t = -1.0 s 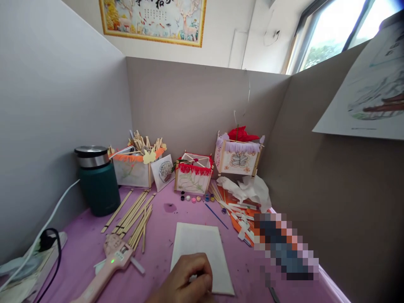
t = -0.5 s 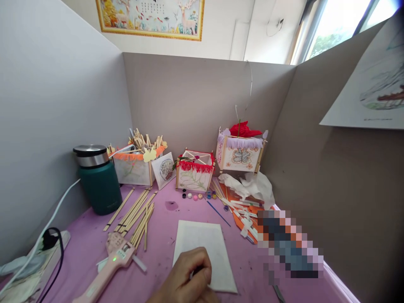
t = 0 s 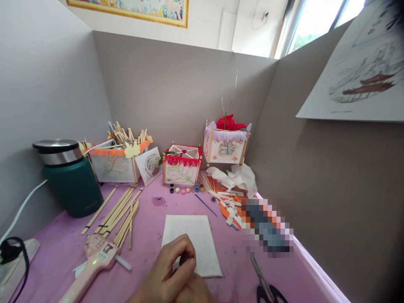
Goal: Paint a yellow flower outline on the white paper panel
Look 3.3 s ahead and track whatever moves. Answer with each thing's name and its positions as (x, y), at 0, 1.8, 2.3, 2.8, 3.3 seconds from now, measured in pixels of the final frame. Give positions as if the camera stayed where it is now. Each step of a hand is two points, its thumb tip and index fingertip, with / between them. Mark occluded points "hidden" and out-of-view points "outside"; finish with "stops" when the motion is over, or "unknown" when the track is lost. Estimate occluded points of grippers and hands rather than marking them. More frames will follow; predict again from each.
left hand: (196, 259)/(192, 271) (199, 261)/(190, 279) (195, 254)/(187, 271) (194, 259)/(191, 273) (194, 255)/(199, 277)

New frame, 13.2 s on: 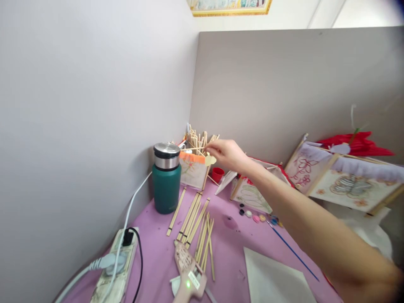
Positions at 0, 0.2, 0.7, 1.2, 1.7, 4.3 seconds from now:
right hand: (208, 151)/(204, 154) (235, 193)/(229, 199) (268, 195)/(260, 184) (276, 206)/(278, 185) (280, 200)/(274, 182) unknown

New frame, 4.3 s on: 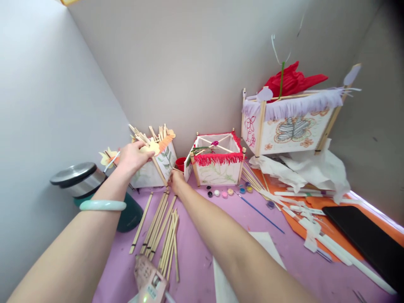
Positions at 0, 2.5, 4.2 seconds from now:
left hand: (154, 152)/(150, 151) (152, 153)/(149, 146) (139, 134)/(142, 135)

